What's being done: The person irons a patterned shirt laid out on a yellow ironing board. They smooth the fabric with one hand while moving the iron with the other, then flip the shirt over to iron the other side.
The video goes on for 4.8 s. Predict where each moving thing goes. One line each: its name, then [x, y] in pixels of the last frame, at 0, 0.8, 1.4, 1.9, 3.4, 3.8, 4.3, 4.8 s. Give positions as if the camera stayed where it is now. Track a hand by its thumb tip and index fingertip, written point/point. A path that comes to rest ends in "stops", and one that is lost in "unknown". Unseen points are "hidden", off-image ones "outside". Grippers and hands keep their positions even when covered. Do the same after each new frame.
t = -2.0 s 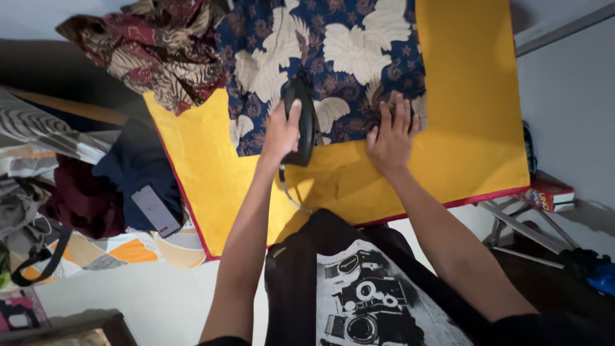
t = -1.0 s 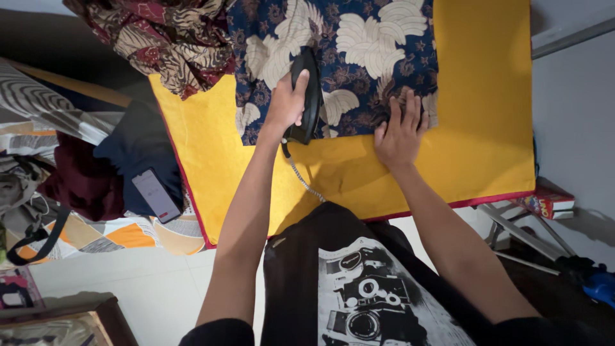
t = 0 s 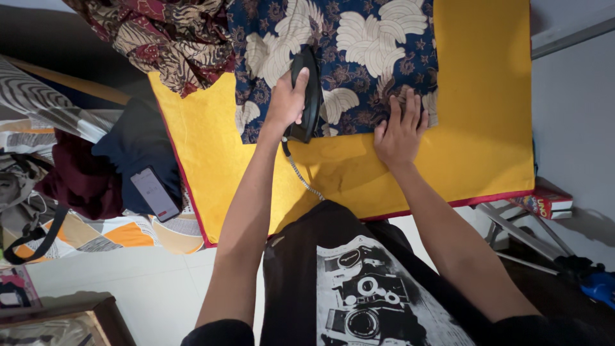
black clothes iron: [306, 94] [307, 94] [307, 93] [308, 96] [310, 113] [308, 97] [309, 94] [310, 111]
left hand: [306, 68]/[307, 86] [306, 67]/[307, 81] [303, 66]/[307, 81] [309, 74]/[308, 87] [306, 94]/[306, 99] [305, 74]/[308, 86] [305, 68]/[308, 82] [306, 92]/[310, 104]

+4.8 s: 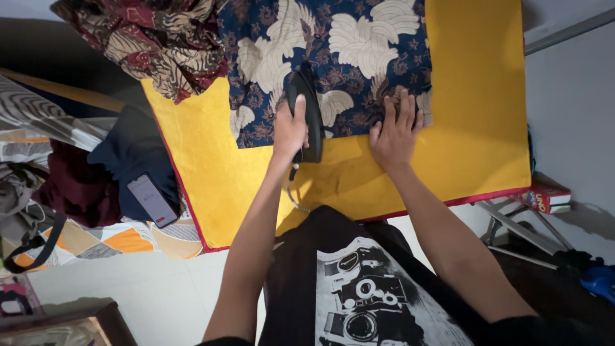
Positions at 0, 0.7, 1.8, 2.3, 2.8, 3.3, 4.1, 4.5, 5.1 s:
black clothes iron: [306, 115] [304, 116] [300, 104] [297, 94] [297, 97] [277, 141] [266, 128] [274, 135] [270, 134]
left hand: [301, 97]/[305, 108] [302, 98]/[303, 107] [295, 79]/[299, 95] [293, 67]/[296, 81] [293, 73]/[295, 85] [267, 117]/[261, 120] [256, 103]/[250, 109] [266, 116]/[261, 122] [261, 113]/[255, 119]

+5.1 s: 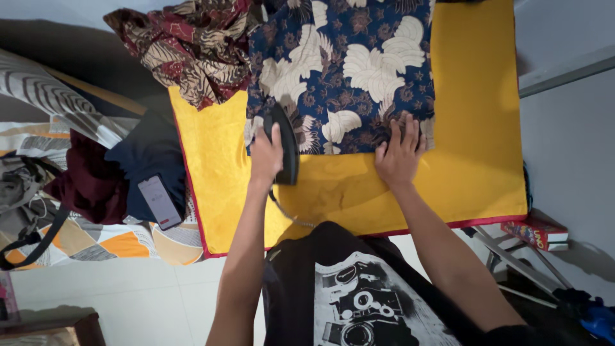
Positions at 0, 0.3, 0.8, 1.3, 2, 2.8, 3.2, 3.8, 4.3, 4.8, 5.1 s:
black clothes iron: [282, 144] [283, 160] [277, 153] [279, 160] [247, 148] [255, 146] [275, 148] [290, 152] [294, 134] [302, 115] [302, 145]
left hand: [276, 124]/[269, 130] [278, 145]/[276, 153] [269, 134]/[269, 145] [282, 143]/[270, 142] [253, 134]/[240, 139] [262, 134]/[249, 140] [284, 132]/[271, 151] [291, 131]/[292, 146] [298, 114]/[297, 134] [308, 91]/[305, 110] [307, 128]/[305, 144]

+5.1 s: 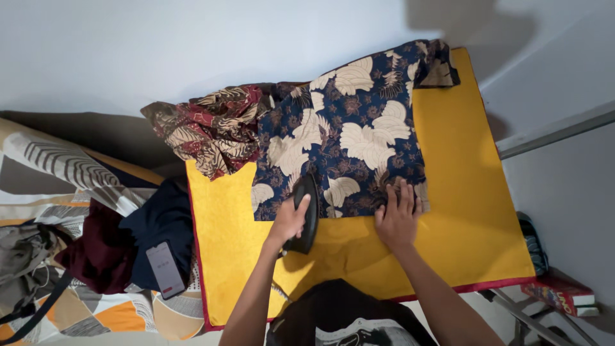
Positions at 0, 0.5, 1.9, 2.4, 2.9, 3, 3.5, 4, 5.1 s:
black clothes iron: [304, 212] [305, 198] [302, 198] [303, 186] [304, 194] [304, 188] [306, 200] [312, 218] [317, 197]
left hand: [308, 197]/[307, 211] [309, 179]/[308, 191] [304, 182]/[304, 193] [305, 167]/[305, 181] [306, 174]/[306, 189] [306, 169]/[306, 181] [308, 181]/[307, 195] [316, 201]/[314, 208] [319, 176]/[320, 193]

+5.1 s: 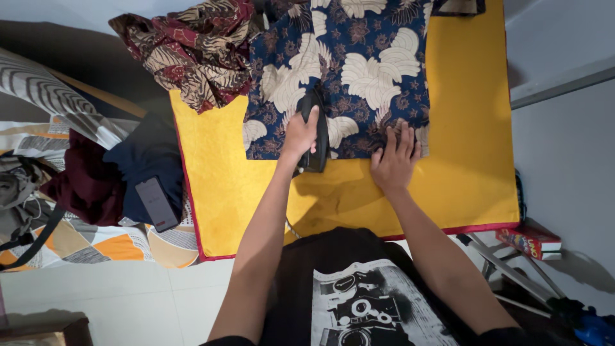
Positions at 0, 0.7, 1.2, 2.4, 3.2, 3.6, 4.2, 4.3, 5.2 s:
black clothes iron: [313, 132] [313, 131] [313, 125] [283, 142] [290, 167] [286, 167] [329, 179] [364, 168] [468, 131]
left hand: [317, 108]/[317, 127] [312, 110]/[314, 128] [315, 100]/[315, 120] [283, 123]/[281, 142] [288, 157]/[285, 161] [282, 196]/[271, 183] [352, 222]/[348, 195] [364, 225]/[364, 207] [243, 141]/[230, 129]
right hand: [380, 150]/[391, 129] [379, 150]/[390, 128] [379, 150]/[390, 128] [379, 150]/[390, 128] [383, 149]/[393, 127] [333, 168]/[330, 164] [337, 171]/[344, 170] [369, 164]/[372, 166] [482, 128]/[498, 128]

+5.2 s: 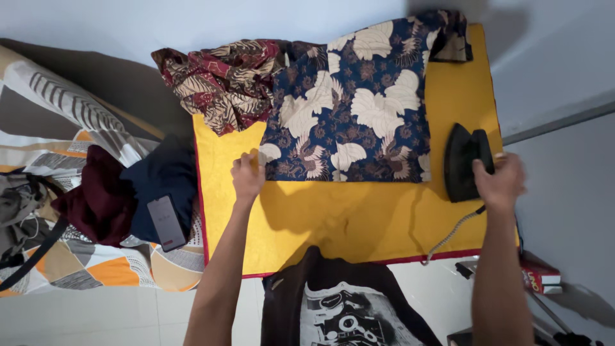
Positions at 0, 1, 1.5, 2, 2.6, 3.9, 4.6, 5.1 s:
black clothes iron: [468, 163] [471, 162] [471, 162] [471, 162] [471, 162] [448, 163] [376, 175] [385, 157]
navy shirt with cream bird pattern: [351, 111] [351, 134] [352, 148] [364, 92] [359, 111] [357, 125] [362, 123] [365, 125]
left hand: [260, 165]/[250, 153] [270, 199]/[271, 204] [282, 225]/[278, 229] [278, 91]/[283, 96] [283, 176]/[283, 179] [283, 189]/[286, 201] stops
right hand: [480, 160]/[494, 161] [419, 203]/[425, 209] [419, 220]/[427, 224] [494, 57]/[487, 59] [436, 179]/[438, 180] [439, 155]/[457, 145] [368, 187]/[377, 176] [374, 146]/[391, 143]

